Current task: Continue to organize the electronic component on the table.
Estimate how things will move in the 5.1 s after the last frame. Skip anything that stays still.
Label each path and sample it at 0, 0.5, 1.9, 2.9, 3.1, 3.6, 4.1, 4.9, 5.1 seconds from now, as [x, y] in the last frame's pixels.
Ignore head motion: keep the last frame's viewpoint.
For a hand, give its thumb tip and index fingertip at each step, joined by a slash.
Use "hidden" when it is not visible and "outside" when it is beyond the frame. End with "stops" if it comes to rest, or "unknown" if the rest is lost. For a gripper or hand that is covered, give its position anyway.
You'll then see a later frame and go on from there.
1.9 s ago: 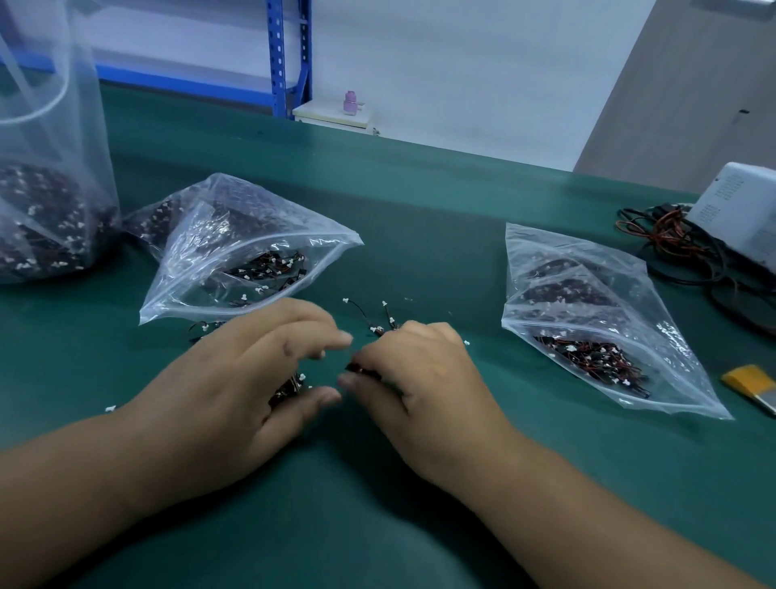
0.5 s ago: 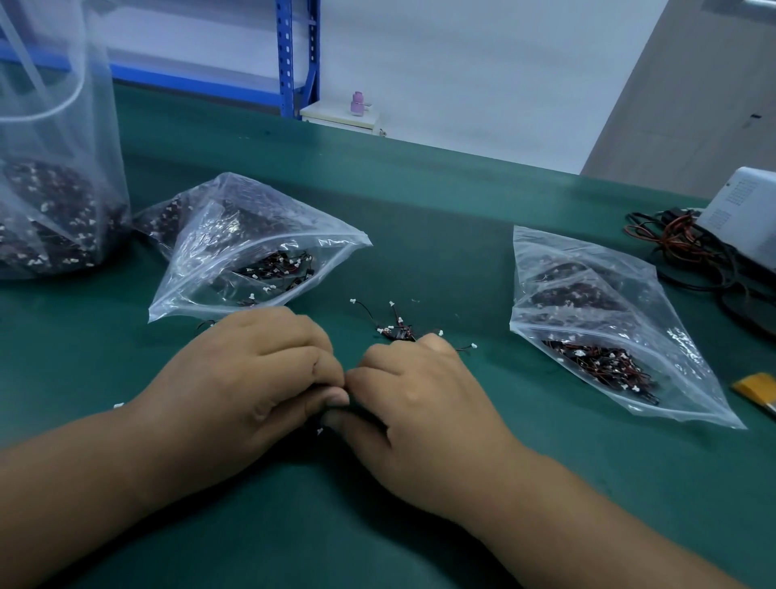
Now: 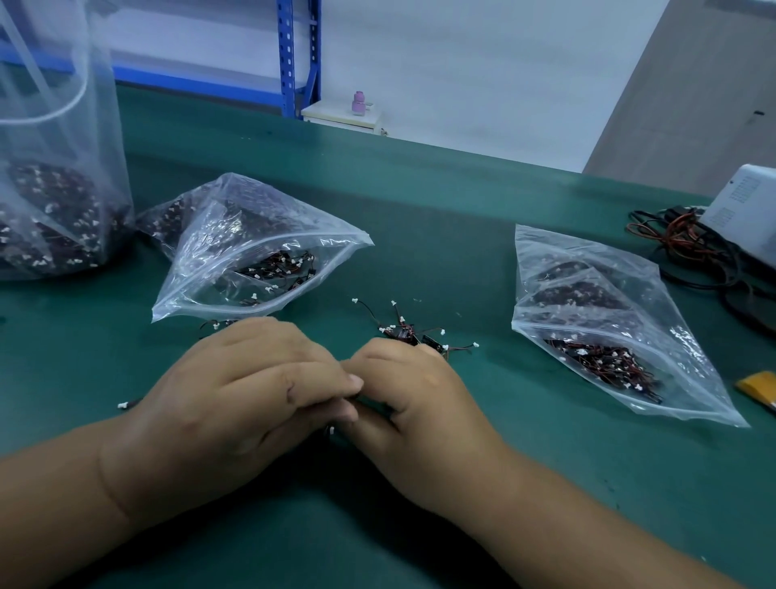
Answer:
large bunch of wired components: [300, 389] [300, 389] [319, 393] [339, 381] [331, 397] [321, 401] [328, 416] stops
small bunch of wired components: [407, 334] [407, 334] [407, 334] [407, 334] [407, 334] [407, 334] [386, 328] [469, 344] [466, 337]
black wired component: hidden [350, 378] [356, 340] [450, 286] [445, 290] hidden hidden hidden hidden
right hand: [327, 395]/[313, 386] [354, 364]/[354, 379] [355, 370]/[366, 394] [447, 311]/[450, 335] [443, 310]/[458, 340] [398, 332]/[403, 293] [376, 326]/[377, 323] [441, 325]/[463, 355] [453, 283]/[472, 309]

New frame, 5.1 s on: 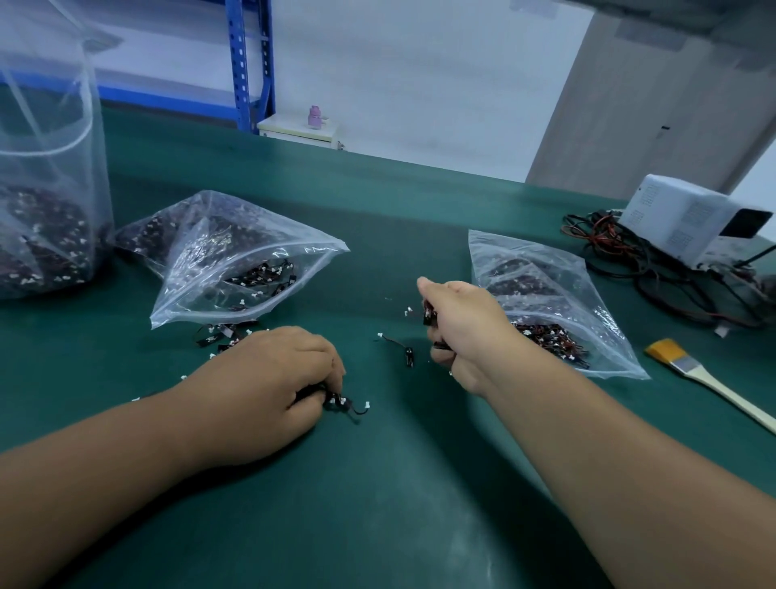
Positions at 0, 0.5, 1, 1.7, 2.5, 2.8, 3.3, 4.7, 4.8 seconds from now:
small bunch of wired components: [433, 322] [450, 336] [408, 366] [446, 377] [445, 403] [466, 382] [430, 404] stops
right hand: [419, 280]/[436, 301] [431, 282]/[437, 306] [430, 361]/[423, 346] [443, 348]/[443, 354] [430, 365]/[423, 364] [443, 390]/[442, 389] [466, 340]/[467, 342] [452, 363]/[457, 367] [443, 362]/[449, 366]

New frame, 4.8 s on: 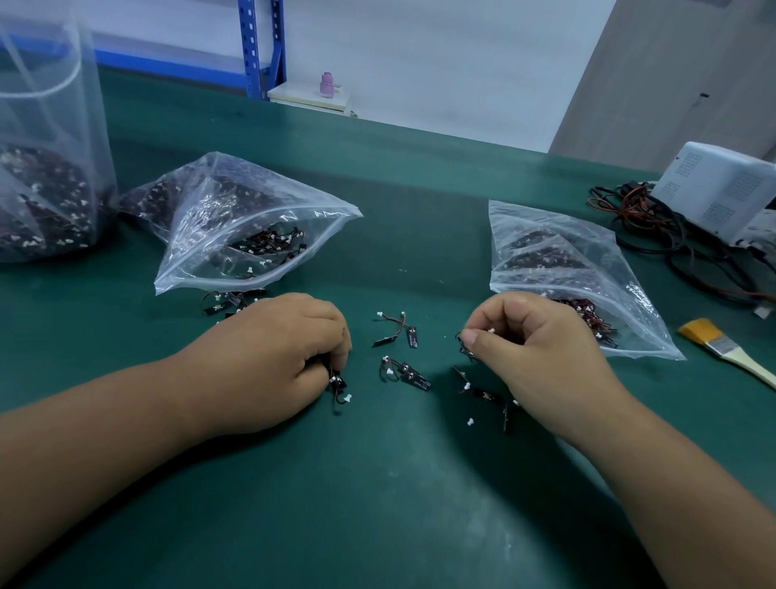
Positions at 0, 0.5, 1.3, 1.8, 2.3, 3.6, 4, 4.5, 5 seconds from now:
small bunch of wired components: [446, 379] [446, 379] [404, 363] [425, 370] [425, 370] [425, 370] [425, 370] [428, 340] [543, 337]
black wired component: [467, 349] [417, 358] [417, 358] [417, 358] [417, 358] [417, 358] [417, 358] hidden hidden
right hand: [461, 336]/[469, 340] [443, 360]/[428, 339] [406, 407]/[382, 383] [479, 355]/[474, 335] [478, 374]/[462, 371] [534, 385]/[514, 360] [404, 431]/[417, 303] [419, 334]/[435, 342] [518, 328]/[545, 347]

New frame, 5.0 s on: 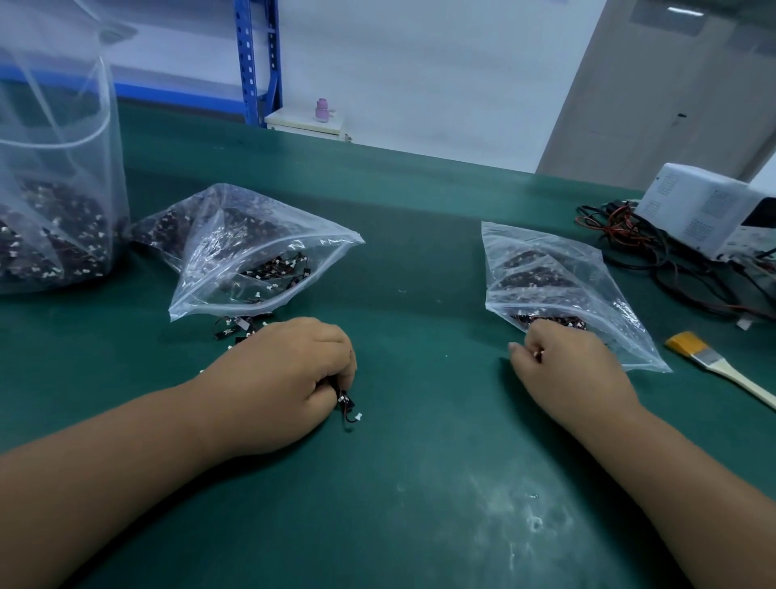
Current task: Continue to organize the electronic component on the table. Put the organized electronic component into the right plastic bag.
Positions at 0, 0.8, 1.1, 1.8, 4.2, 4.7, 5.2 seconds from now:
large bunch of wired components: [342, 397] [342, 396] [345, 393] [275, 362] [365, 317] [372, 322] [333, 321]
small bunch of wired components: [536, 355] [571, 279] [530, 301] hidden hidden hidden hidden
left hand: [324, 385]/[341, 393] [324, 384]/[342, 392] [332, 380]/[349, 387] [244, 249]/[303, 266] unknown
right hand: [513, 345]/[540, 363] [555, 253]/[549, 278] [518, 299]/[525, 321] [233, 401]/[285, 314] [354, 286]/[358, 312] [353, 302]/[357, 313] [359, 288]/[356, 251]

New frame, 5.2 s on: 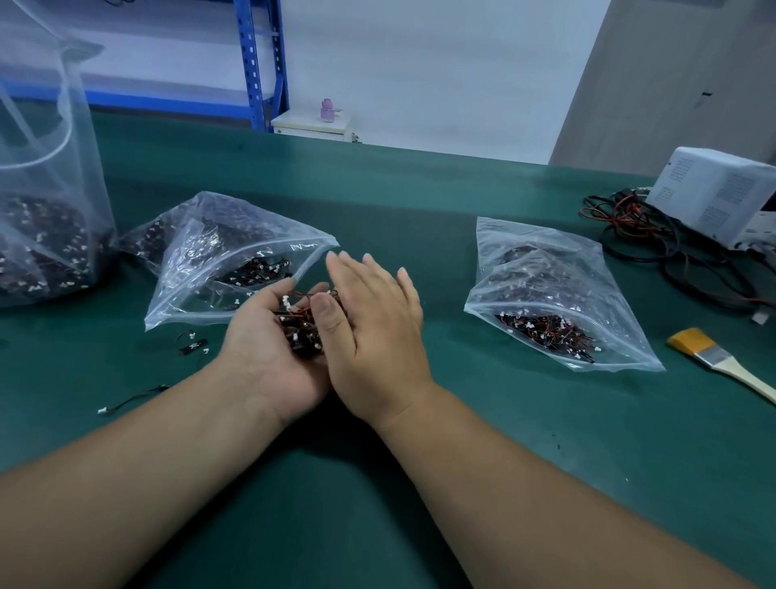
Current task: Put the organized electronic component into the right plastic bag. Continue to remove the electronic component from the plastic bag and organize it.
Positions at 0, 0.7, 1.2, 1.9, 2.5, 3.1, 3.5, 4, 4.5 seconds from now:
clear zip bag of components: [553, 296] [569, 293] stops
large bunch of wired components: [303, 328] [299, 328] [331, 341] [331, 343] [346, 344] [344, 339] [341, 337] [329, 335] [341, 329]
left hand: [295, 288]/[329, 292] [309, 288]/[323, 290] [316, 281]/[355, 298] [329, 298]/[378, 311] [356, 302]/[374, 308] [370, 314]/[376, 328] [368, 314]/[369, 322] [359, 303]/[356, 315] [356, 302]/[374, 306]
right hand: [319, 295]/[326, 256] [467, 258]/[484, 249] [354, 324]/[353, 284] [339, 331]/[331, 317] [362, 310]/[356, 311] [383, 287]/[385, 306] [399, 284]/[403, 300] [401, 287]/[389, 290] [409, 302]/[396, 290]

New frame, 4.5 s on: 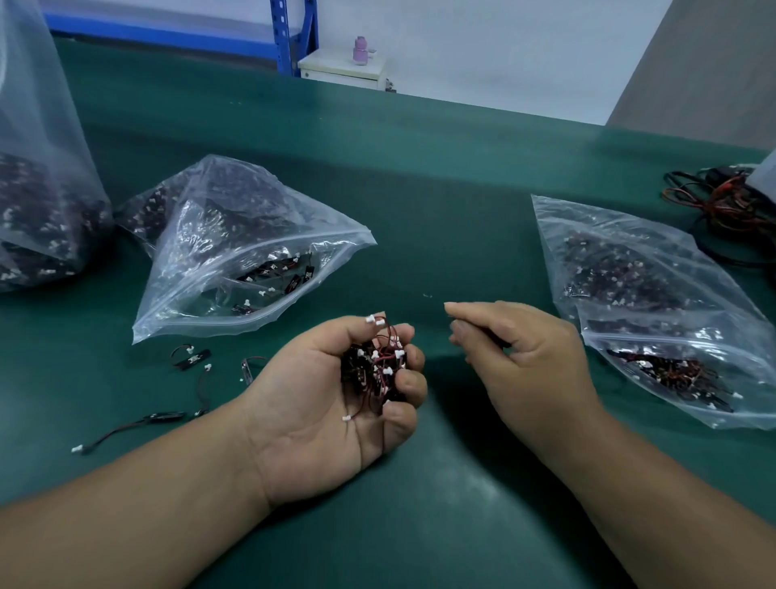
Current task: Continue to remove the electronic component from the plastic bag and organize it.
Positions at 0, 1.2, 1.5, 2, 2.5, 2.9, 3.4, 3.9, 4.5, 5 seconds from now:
large bunch of wired components: [375, 368] [398, 390] [404, 397] [394, 387] [384, 378] [383, 377] [386, 376] [393, 379] [402, 388] [407, 387]
black wired component: hidden hidden [440, 363] [460, 346] [460, 348] [463, 359] [478, 346] [450, 338] stops
left hand: [397, 333]/[419, 337] [443, 371]/[434, 362] [462, 384]/[438, 367] [443, 375]/[423, 353] [425, 358]/[403, 345] [423, 358]/[403, 346] [429, 351]/[410, 339] [429, 339]/[429, 338] [440, 350]/[436, 360] [433, 343]/[430, 355]
right hand: [460, 321]/[445, 305] [453, 339]/[422, 327] [444, 345]/[437, 354] [487, 315]/[480, 337] [463, 310]/[478, 346] [464, 309]/[479, 346] [483, 304]/[491, 329] [486, 299]/[482, 296] [429, 373]/[429, 374] [459, 348]/[445, 351]

